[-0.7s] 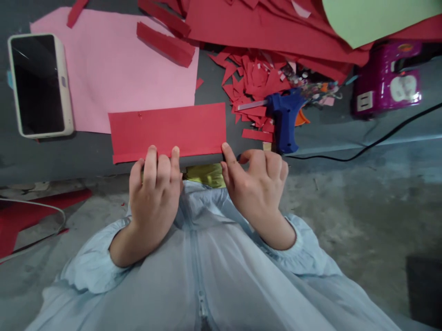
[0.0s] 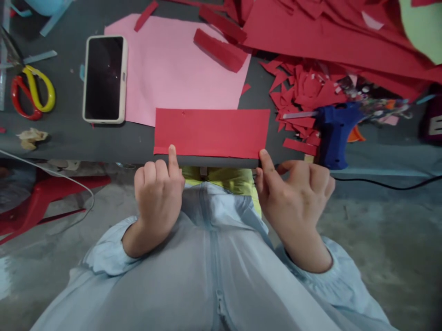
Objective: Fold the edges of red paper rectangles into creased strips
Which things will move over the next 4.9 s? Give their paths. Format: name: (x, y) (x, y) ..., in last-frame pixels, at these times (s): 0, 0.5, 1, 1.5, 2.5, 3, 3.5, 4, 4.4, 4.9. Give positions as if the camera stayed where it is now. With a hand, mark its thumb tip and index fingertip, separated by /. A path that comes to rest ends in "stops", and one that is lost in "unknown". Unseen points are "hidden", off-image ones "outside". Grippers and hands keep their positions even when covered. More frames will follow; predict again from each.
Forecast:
left hand: (177, 171)/(173, 147) (163, 172)/(155, 149) (162, 171)/(153, 146) (175, 172)/(175, 148) (162, 170)/(152, 146) (206, 170)/(212, 142) (222, 171)/(236, 147) (188, 176)/(199, 148) (175, 178)/(182, 149) (181, 176)/(183, 151)
right hand: (258, 173)/(261, 151) (258, 174)/(260, 152) (249, 170)/(257, 150) (189, 170)/(186, 148) (238, 169)/(240, 149) (256, 168)/(262, 149) (259, 167)/(265, 150) (257, 170)/(263, 151) (255, 172)/(263, 152) (254, 168)/(265, 151)

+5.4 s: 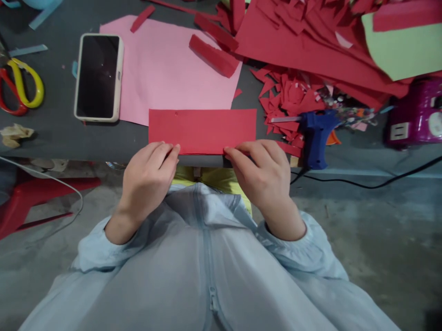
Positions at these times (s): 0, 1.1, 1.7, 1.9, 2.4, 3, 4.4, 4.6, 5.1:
red paper rectangle: (202, 131) (199, 126) (198, 126) (199, 126) (200, 128) (191, 121) (190, 125) stops
left hand: (173, 161)/(178, 149) (161, 159)/(171, 153) (163, 158)/(170, 156) (165, 160)/(170, 156) (207, 167)/(215, 151) (199, 163)/(208, 146) (230, 169)/(237, 144) (229, 168)/(226, 147) (226, 170)/(220, 144)
right hand: (233, 158)/(223, 151) (220, 148)/(209, 149) (218, 150)/(211, 155) (219, 149)/(213, 156) (237, 154)/(229, 144) (249, 147)/(237, 149) (232, 159)/(233, 141) (229, 162)/(234, 143) (230, 162)/(234, 144)

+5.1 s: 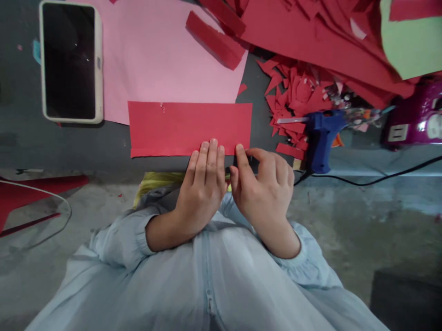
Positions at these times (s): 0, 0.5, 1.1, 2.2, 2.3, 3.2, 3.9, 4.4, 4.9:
red paper rectangle: (190, 129) (191, 129) (191, 130) (192, 131) (192, 131) (191, 133) (191, 133) (191, 134) (178, 152)
left hand: (229, 176)/(223, 148) (225, 179)/(213, 152) (212, 178)/(198, 149) (190, 179)/(178, 152) (188, 179)/(177, 151) (177, 178)/(162, 152) (156, 172)/(150, 147) (144, 155)/(145, 154) unknown
right hand: (232, 167)/(237, 147) (229, 169)/(236, 147) (218, 172)/(222, 148) (217, 173)/(220, 148) (217, 172)/(222, 149) (197, 177)/(189, 152) (199, 165)/(197, 145) (199, 153)/(198, 146) (247, 143)/(229, 136)

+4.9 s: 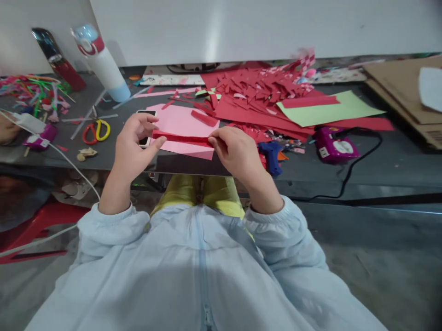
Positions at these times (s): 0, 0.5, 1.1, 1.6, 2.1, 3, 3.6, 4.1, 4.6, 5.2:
red paper rectangle: (183, 140) (190, 161) (185, 166) (182, 136) (191, 159) (191, 165) (199, 175) (197, 171) (194, 183) (196, 186)
left hand: (167, 138)/(157, 123) (174, 129)/(154, 108) (164, 134)/(160, 123) (194, 172)/(207, 174) (209, 197)/(207, 193) (174, 163)/(168, 174) (181, 170)/(178, 180) (176, 163)/(171, 147) (197, 155)/(202, 156) (201, 158)/(201, 164)
right hand: (209, 138)/(208, 143) (209, 158)/(213, 167) (213, 171)/(208, 167) (224, 146)/(206, 156) (209, 169)/(214, 169) (212, 172)/(212, 172) (217, 154)/(216, 164) (213, 161)/(213, 168) (204, 177)/(205, 185) (205, 156)/(207, 158)

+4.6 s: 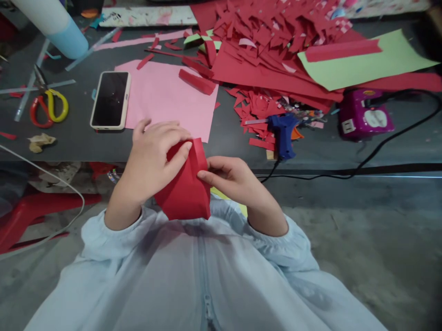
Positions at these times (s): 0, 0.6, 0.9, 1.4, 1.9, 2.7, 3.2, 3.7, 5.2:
red paper rectangle: (183, 182) (186, 191) (187, 192) (189, 193) (190, 191) (192, 190) (194, 190) (191, 189) (192, 187)
left hand: (186, 144)/(192, 143) (192, 150)/(191, 158) (194, 154)/(192, 159) (193, 155)/(192, 161) (192, 150)/(186, 153) (195, 156)/(190, 159) (193, 153)/(188, 156) (194, 158)/(186, 160) (194, 158)/(183, 163)
right hand: (196, 175)/(198, 181) (197, 151)/(199, 150) (196, 151)/(198, 153) (197, 152)/(200, 156) (198, 158)/(201, 158) stops

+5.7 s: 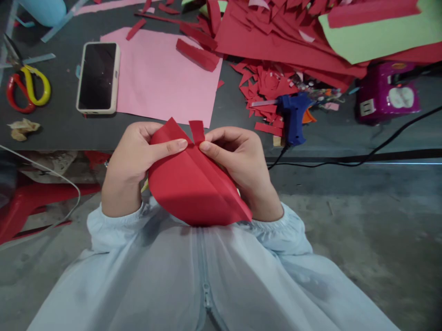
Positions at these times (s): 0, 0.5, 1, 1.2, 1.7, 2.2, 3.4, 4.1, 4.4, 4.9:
red paper rectangle: (191, 178) (181, 150) (179, 144) (179, 145) (172, 152) (158, 155) (122, 120) (90, 122) (89, 122) (96, 124)
left hand: (190, 145)/(179, 148) (163, 122)/(149, 100) (186, 140)/(175, 124) (185, 137)/(174, 122) (140, 111)/(153, 111) (123, 124)/(126, 121) (59, 103)/(123, 107) (53, 79)/(105, 102) (50, 74)/(98, 99) (60, 78)/(96, 95)
right hand: (198, 146)/(203, 145) (206, 132)/(211, 136) (206, 125)/(209, 133) (204, 125)/(208, 132) (196, 116)/(202, 123) (170, 96)/(182, 105) (99, 53)/(137, 75) (48, 67)/(105, 92) (47, 66)/(105, 91) (58, 65)/(112, 95)

